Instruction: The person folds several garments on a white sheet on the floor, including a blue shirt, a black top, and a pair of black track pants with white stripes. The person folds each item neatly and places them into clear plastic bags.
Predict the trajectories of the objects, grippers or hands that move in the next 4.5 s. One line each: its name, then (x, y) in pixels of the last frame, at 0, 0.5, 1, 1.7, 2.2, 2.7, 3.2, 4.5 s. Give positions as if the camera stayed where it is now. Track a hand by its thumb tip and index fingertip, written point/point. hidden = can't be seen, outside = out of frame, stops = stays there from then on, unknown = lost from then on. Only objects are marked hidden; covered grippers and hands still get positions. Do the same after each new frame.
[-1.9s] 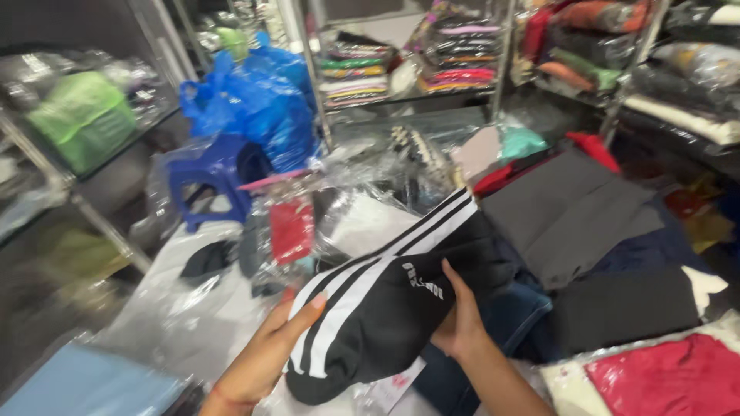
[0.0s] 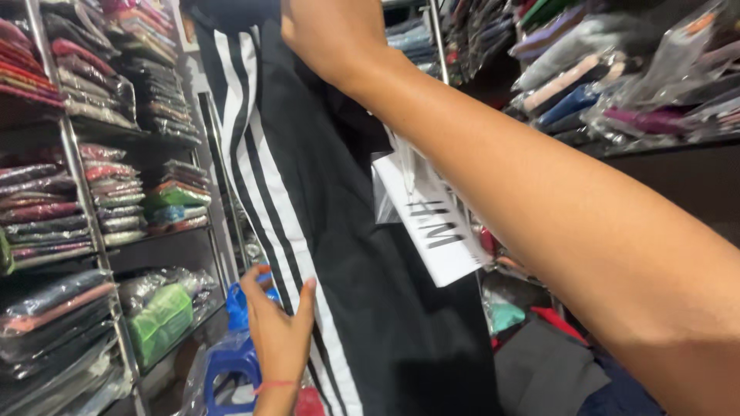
black track pants with white stripes: (353, 243) (408, 261) outside outside outside outside outside outside
left hand: (314, 282)/(264, 264) outside outside outside outside outside outside outside

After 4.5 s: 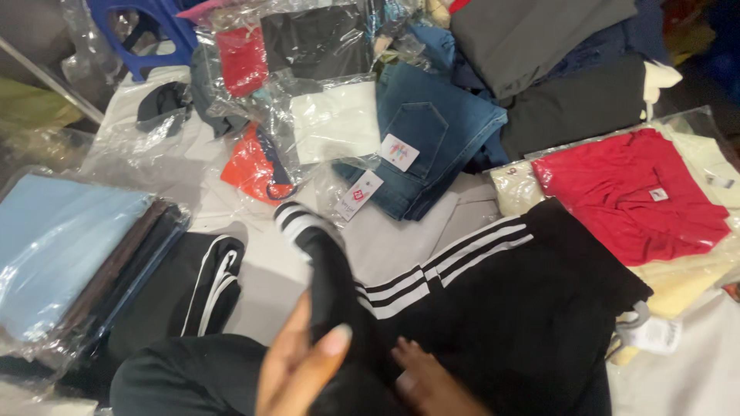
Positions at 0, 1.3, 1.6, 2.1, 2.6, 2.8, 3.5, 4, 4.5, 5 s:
black track pants with white stripes: (474, 318) (487, 302) (438, 325) (454, 330) (442, 351) (342, 376) (393, 342) (389, 350) (285, 376) (407, 351)
left hand: (334, 338)/(316, 292) (459, 276)/(456, 268) (225, 385)/(242, 339) (444, 401)/(395, 331) (215, 370)/(207, 313) outside outside (29, 349)/(63, 333) outside outside/(401, 360)
right hand: (396, 375)/(393, 346) (498, 268)/(514, 237) (600, 229)/(591, 209) (500, 341)/(533, 319) (431, 415)/(388, 343) outside (465, 379)/(472, 377) outside/(239, 374) outside outside

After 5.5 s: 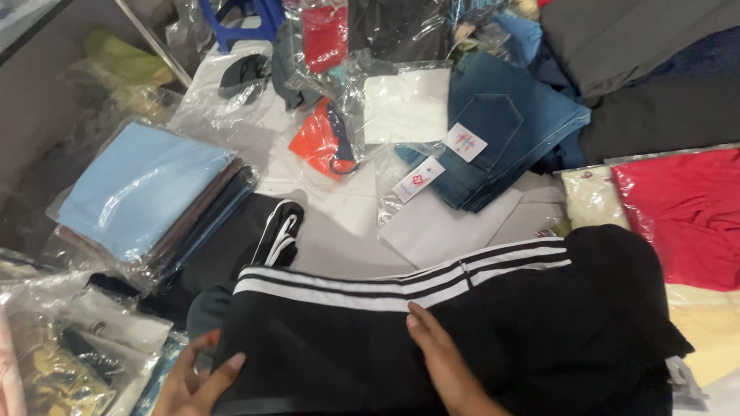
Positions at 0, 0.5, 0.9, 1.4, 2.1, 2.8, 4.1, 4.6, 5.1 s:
black track pants with white stripes: (445, 335) (531, 307) (513, 261) (410, 222) (459, 205) (488, 193) (453, 187) (436, 196) (484, 186)
clear plastic garment bag: (402, 202) (402, 202) (402, 202) (402, 202) (402, 202) (322, 180) (379, 204) (377, 206) (346, 196)
left hand: (244, 365)/(225, 337) (576, 379)/(542, 313) (474, 275)/(498, 261) (389, 257)/(368, 263) (403, 245)/(404, 235) (277, 154)/(287, 154) (361, 220)/(379, 210) (363, 221)/(384, 214) (267, 187)/(254, 181)
right hand: (414, 312)/(408, 303) (648, 274)/(636, 297) (551, 252)/(561, 228) (442, 245)/(472, 229) (463, 218)/(475, 200) (502, 204)/(511, 184) (465, 197)/(455, 197) (445, 204)/(452, 208) (489, 201)/(494, 193)

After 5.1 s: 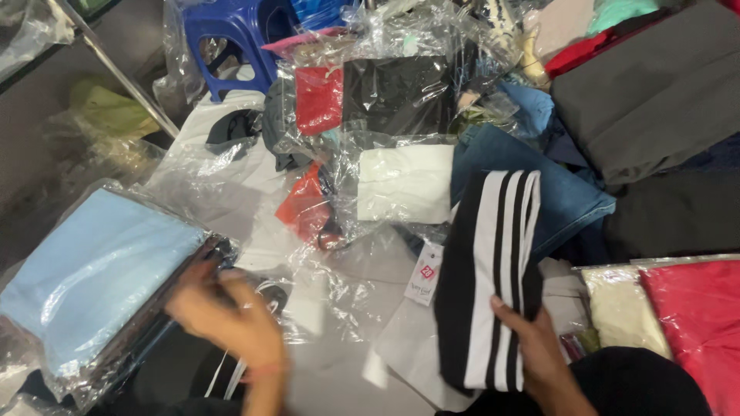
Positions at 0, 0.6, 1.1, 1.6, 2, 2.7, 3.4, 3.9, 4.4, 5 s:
black track pants with white stripes: (490, 280) (535, 271) (507, 280) (438, 346) (468, 352) (392, 343) (430, 382) (381, 386) (410, 366) (397, 415)
clear plastic garment bag: (330, 295) (353, 277) (356, 293) (319, 310) (308, 312) (270, 315) (218, 236) (323, 311) (315, 325) (369, 337)
left hand: (237, 286)/(222, 280) (409, 320)/(402, 303) (414, 386)/(411, 330) (349, 299)/(376, 286) (386, 339)/(401, 311) (407, 339)/(427, 299) (305, 284)/(328, 261) (314, 337)/(340, 306) (309, 331)/(328, 294) (329, 373)/(357, 335)
right hand: (496, 303)/(501, 285) (598, 309)/(583, 269) (561, 323)/(535, 281) (505, 379)/(469, 336) (497, 365)/(463, 330) (455, 408)/(432, 370) outside/(493, 381) outside/(448, 405) outside/(483, 386) outside

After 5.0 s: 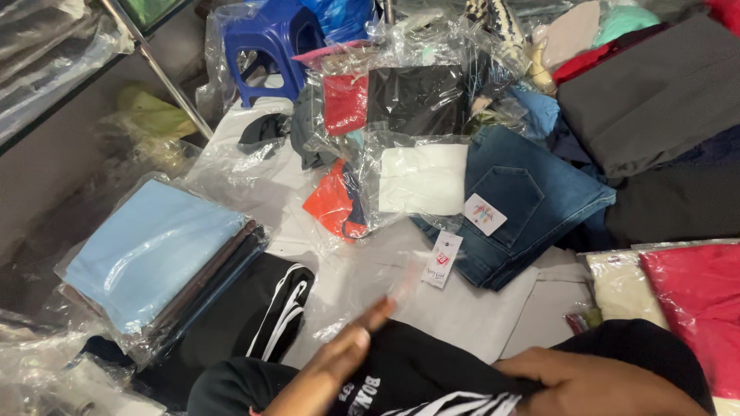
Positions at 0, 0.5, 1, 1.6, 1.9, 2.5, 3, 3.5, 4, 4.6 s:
black track pants with white stripes: (422, 376) (448, 334) (448, 327) (600, 398) (608, 399) (571, 390) (505, 299) (509, 346) (493, 318) (439, 240)
clear plastic garment bag: (399, 300) (430, 281) (455, 322) (601, 392) (609, 393) (586, 395) (517, 308) (512, 352) (493, 323) (438, 237)
left hand: (364, 330)/(386, 305) (447, 362)/(463, 316) outside/(599, 357) (455, 359)/(473, 370) (498, 364)/(533, 371) (499, 378)/(526, 381) (545, 364)/(526, 294) outside/(497, 411) (462, 385)/(455, 355) (347, 262)/(349, 247)
right hand: outside/(496, 388) (503, 372)/(484, 327) (543, 412)/(535, 351) outside/(731, 388) outside (512, 396)/(544, 331) (583, 343)/(542, 328) outside/(591, 407) (564, 326)/(578, 358) (551, 192)/(496, 166)

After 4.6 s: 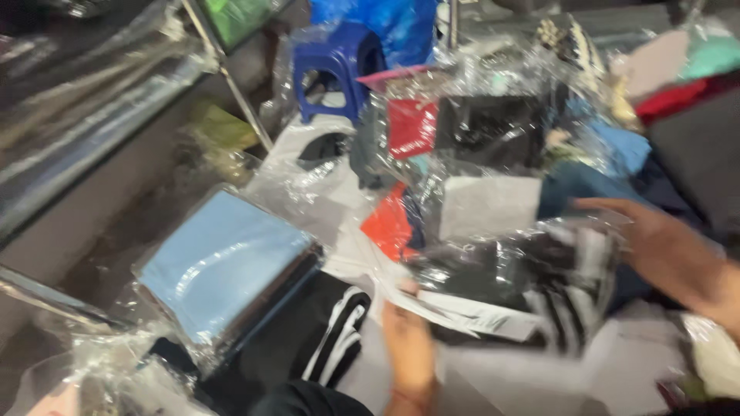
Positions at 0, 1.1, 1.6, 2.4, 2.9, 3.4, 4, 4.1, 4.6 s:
black track pants with white stripes: (515, 283) (236, 248) stops
clear plastic garment bag: (515, 280) (236, 246) stops
bunch of clear plastic bags: hidden (177, 227) (182, 203) (289, 44) (456, 275) (468, 255) (503, 224) (509, 221) (504, 231)
dark gray folded garment: (700, 150) (700, 150) (700, 150) (700, 150) (700, 150) (700, 150) (700, 150) (700, 150) outside
left hand: (417, 298)/(418, 281) (152, 306)/(142, 318) (200, 206)/(212, 213) (297, 98)/(329, 39) (352, 241)/(367, 249) (356, 254)/(361, 251) (457, 205)/(444, 175) (464, 197)/(448, 170) (530, 225)/(518, 192)
right hand: (664, 249)/(586, 210) (203, 178)/(224, 157) (208, 219)/(206, 226) (354, 81)/(346, 41) (462, 274)/(484, 209) (509, 232)/(523, 191) (504, 251)/(494, 212) (548, 226)/(549, 201) (700, 188)/(700, 180)

